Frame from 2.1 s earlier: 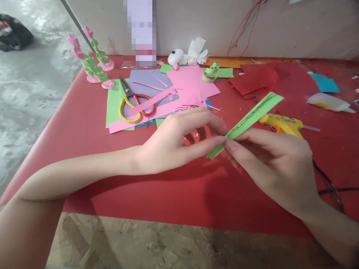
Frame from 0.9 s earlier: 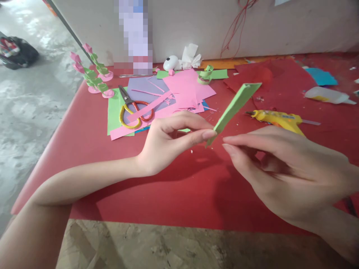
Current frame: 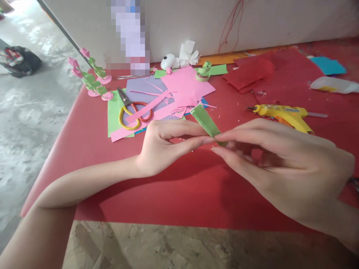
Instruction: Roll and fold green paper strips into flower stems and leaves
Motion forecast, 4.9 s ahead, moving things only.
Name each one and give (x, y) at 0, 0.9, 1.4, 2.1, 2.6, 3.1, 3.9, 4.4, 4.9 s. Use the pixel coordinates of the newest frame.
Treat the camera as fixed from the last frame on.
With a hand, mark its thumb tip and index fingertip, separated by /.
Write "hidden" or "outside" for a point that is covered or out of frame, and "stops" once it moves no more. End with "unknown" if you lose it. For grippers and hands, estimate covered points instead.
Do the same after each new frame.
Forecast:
folded green paper strip: (209, 125) (210, 114) (203, 129) (205, 118) (196, 133) (198, 124) (210, 125) (221, 138) (220, 142)
left hand: (212, 141)/(212, 146) (212, 134)/(211, 137) (217, 148)/(223, 141) (215, 143)/(224, 145) (217, 153)/(226, 153) (218, 151)/(225, 153) (227, 181)/(225, 176) (211, 134)/(209, 138) (210, 133)/(213, 139)
right hand: (215, 145)/(215, 142) (226, 141)/(224, 139) (223, 149)/(221, 145) (227, 150)/(221, 146) (229, 162)/(231, 159) (221, 153)/(233, 162) (235, 140)/(236, 127) (226, 145)/(225, 137) (226, 141)/(221, 145)

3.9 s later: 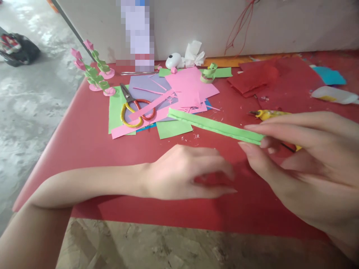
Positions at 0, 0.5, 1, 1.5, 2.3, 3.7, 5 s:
folded green paper strip: (218, 128) (229, 141) (228, 146) (225, 148) (240, 151) (206, 142) (247, 161)
left hand: (232, 185)/(230, 179) (218, 136)/(216, 141) (218, 136)/(220, 142) (218, 141)/(215, 143) (225, 147)/(223, 153) (219, 144)/(221, 149) (226, 141)/(230, 151)
right hand: (242, 144)/(247, 131) (232, 149)/(234, 141) (233, 145)/(228, 148) (225, 147)/(230, 152) (230, 150)/(237, 153) (233, 146)/(230, 150) unknown

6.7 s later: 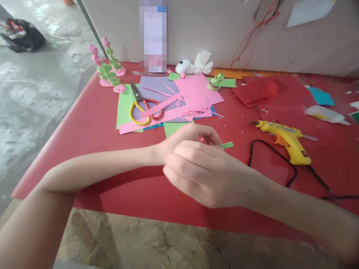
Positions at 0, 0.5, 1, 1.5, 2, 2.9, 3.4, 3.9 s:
folded green paper strip: (224, 146) (216, 141) (209, 136) (227, 104) (214, 119) (211, 125) (211, 126) (207, 126)
left hand: (212, 150)/(222, 153) (206, 145)/(212, 148) (222, 137)/(228, 121) (222, 125)/(224, 123) (227, 139)/(225, 144) (222, 133)/(229, 146) (223, 135)/(225, 150) (223, 137)/(220, 153)
right hand: (175, 169)/(165, 166) (204, 148)/(199, 144) (230, 138)/(226, 137) (241, 127)/(246, 129) (237, 139)/(243, 148) (241, 148)/(233, 138) (241, 148)/(232, 139) (237, 154)/(228, 144)

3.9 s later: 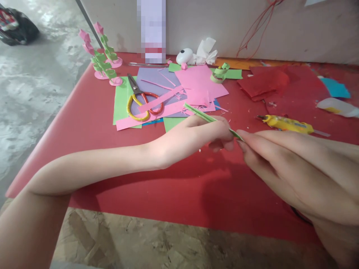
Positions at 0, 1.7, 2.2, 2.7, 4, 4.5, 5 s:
folded green paper strip: (212, 120) (220, 125) (236, 130) (258, 138) (243, 140) (240, 141) (241, 144)
left hand: (230, 132)/(227, 151) (238, 137)/(230, 160) (245, 132)/(214, 159) (252, 113)/(233, 138) (229, 132)/(221, 139) (236, 140)/(228, 141) (233, 143)/(229, 147)
right hand: (246, 152)/(236, 141) (255, 166)/(239, 137) unknown

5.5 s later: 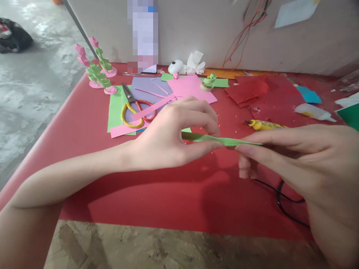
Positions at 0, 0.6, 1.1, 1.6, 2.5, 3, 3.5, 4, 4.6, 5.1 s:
folded green paper strip: (222, 141) (228, 141) (229, 148) (248, 150) (238, 150) (239, 146) (241, 147) (235, 148) (227, 144) (228, 139)
left hand: (217, 142)/(214, 143) (222, 145)/(216, 143) (223, 147)/(217, 151) (228, 144)/(221, 146) (216, 137)/(217, 140) (226, 142)/(230, 130) (229, 148)/(227, 153) (223, 140)/(221, 147) (212, 136)/(213, 141) (231, 152)/(230, 143)
right hand: (237, 143)/(237, 161) (242, 143)/(240, 161) (239, 152)/(234, 153) (239, 154)/(237, 155) (237, 147)/(235, 152) (241, 149)/(240, 154) (241, 152)/(241, 159) (240, 150)/(234, 154) (233, 143)/(232, 154) (238, 142)/(236, 161)

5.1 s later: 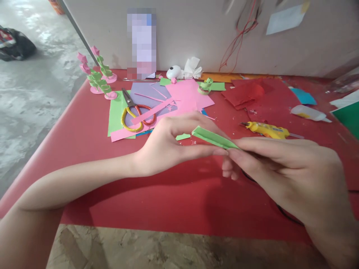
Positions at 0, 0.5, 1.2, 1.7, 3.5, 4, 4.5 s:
folded green paper strip: (222, 142) (221, 138) (212, 135) (215, 138) (218, 143) (221, 150) (230, 153)
left hand: (224, 155)/(223, 146) (222, 149)/(219, 151) (215, 145)/(212, 145) (222, 149)/(213, 148) (223, 156)/(222, 158) (223, 162)/(223, 163) (210, 146)/(215, 150)
right hand: (231, 145)/(230, 163) (227, 144)/(223, 167) (218, 139)/(209, 150) (220, 144)/(215, 154) (229, 155)/(227, 176) unknown

